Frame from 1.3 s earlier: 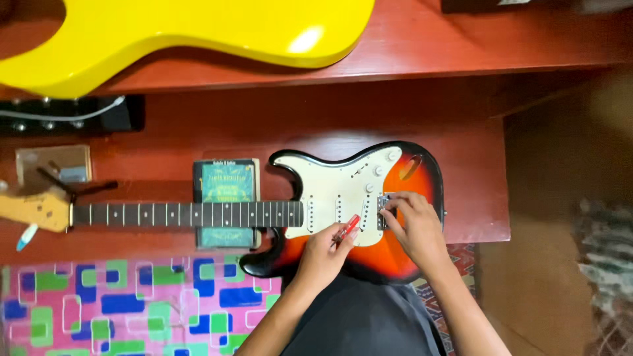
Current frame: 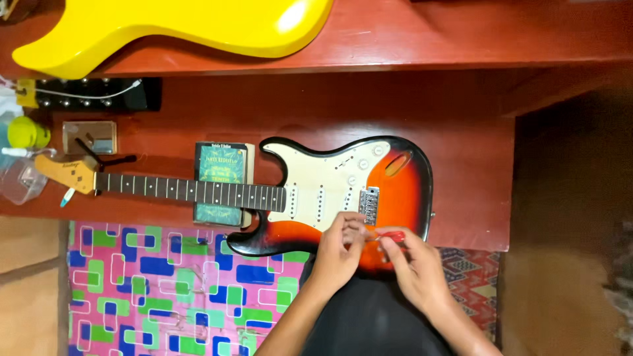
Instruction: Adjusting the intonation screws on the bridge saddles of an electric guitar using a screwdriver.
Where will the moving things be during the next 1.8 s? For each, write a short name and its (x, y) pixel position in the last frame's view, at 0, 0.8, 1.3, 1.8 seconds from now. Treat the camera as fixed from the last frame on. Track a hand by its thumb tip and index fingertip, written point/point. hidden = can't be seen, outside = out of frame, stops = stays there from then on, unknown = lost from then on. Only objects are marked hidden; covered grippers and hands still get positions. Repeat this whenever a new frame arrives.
red-handled screwdriver: (384, 236) (393, 224) (389, 225) (381, 202)
left hand: (362, 232)/(364, 219) (359, 207)/(360, 204) (358, 206)/(358, 204) (378, 210)/(385, 199)
right hand: (385, 240)/(378, 235) (396, 227)/(395, 218) (378, 223)/(391, 226) (379, 215)/(389, 206)

